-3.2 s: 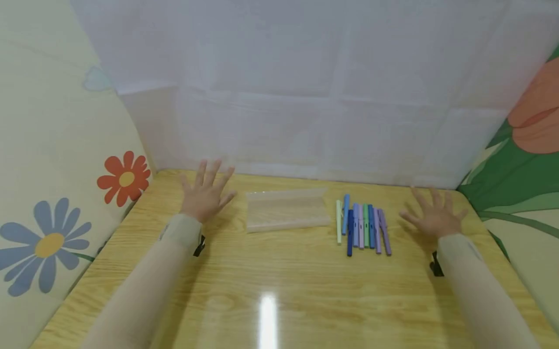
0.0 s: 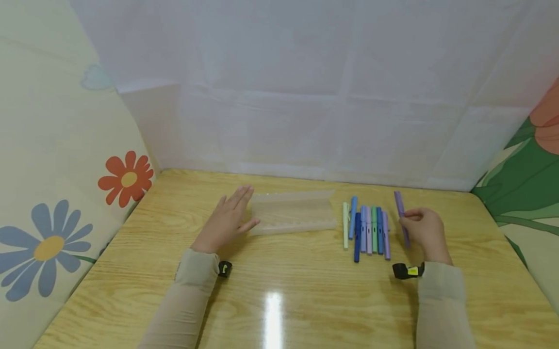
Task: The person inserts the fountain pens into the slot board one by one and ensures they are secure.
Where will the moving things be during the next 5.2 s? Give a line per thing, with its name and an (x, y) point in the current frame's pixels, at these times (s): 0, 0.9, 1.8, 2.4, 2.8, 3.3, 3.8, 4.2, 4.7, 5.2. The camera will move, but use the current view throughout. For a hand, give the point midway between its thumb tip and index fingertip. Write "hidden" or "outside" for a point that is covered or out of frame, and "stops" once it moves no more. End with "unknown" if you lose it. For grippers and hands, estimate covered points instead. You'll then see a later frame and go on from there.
dark purple fountain pen: (403, 218) (388, 208) (361, 206) (344, 203) (338, 196) (335, 192) (333, 194) (333, 196) stops
right hand: (382, 217) (368, 204) (342, 204) (325, 201) (319, 193) (316, 191) (314, 193) (314, 195) (311, 199) (312, 200)

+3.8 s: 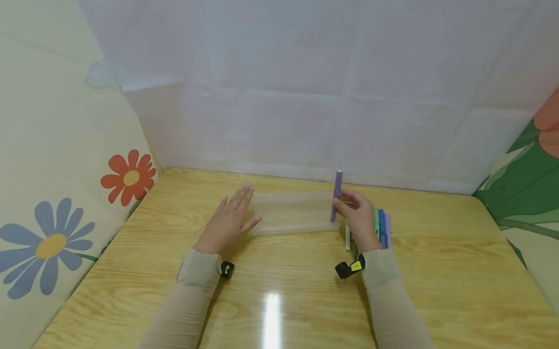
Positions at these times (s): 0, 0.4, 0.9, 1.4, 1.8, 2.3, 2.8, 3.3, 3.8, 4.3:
right hand: (316, 194) (316, 196) (313, 200) (314, 201) (315, 201) (340, 195) (370, 208) (374, 226) (370, 231) (371, 233)

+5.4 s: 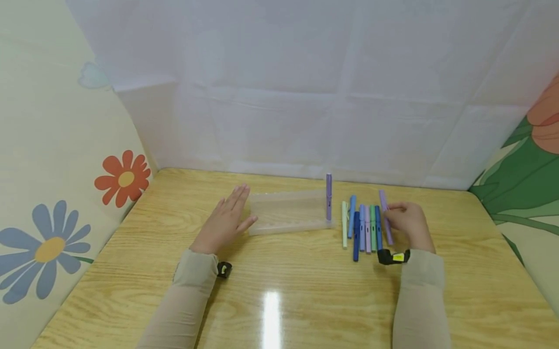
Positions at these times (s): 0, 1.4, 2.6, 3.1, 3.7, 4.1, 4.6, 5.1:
light purple fountain pen: (386, 217) (351, 197) (333, 197) (327, 198) (324, 200) stops
right hand: (365, 210) (331, 192) (313, 191) (309, 195) (304, 198) (304, 197) (309, 195) (332, 193)

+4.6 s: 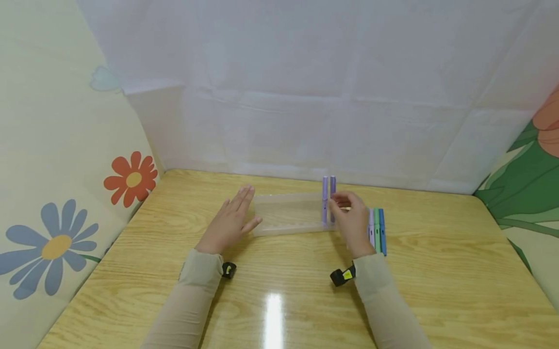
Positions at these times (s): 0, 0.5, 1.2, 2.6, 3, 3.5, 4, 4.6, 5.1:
blue fountain pen: (383, 232) (383, 232) (383, 232) (388, 235) (388, 235) (388, 230) (385, 224) (371, 212) (362, 209)
right hand: (312, 197) (336, 196) (367, 212) (366, 225) (367, 225) (367, 219) (365, 209) (355, 200) (347, 197)

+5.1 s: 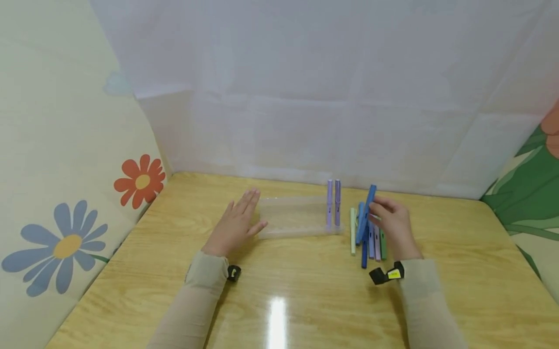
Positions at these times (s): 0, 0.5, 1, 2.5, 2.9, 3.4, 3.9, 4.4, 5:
blue fountain pen: (366, 213) (355, 207) (340, 206) (324, 204) stops
right hand: (351, 200) (341, 197) (325, 197) (308, 198) (306, 201) (308, 202) (318, 198) (340, 199) (359, 210)

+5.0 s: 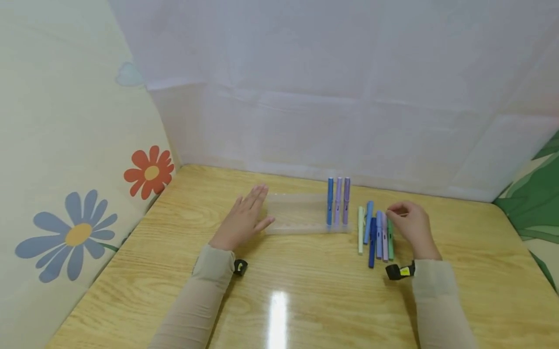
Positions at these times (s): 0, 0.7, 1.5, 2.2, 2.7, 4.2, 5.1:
green fountain pen: (390, 237) (390, 237) (396, 237) (398, 240) (399, 237) (395, 217) (374, 214)
right hand: (369, 209) (373, 222) (373, 227) (373, 230) (374, 225) (373, 203) (356, 201)

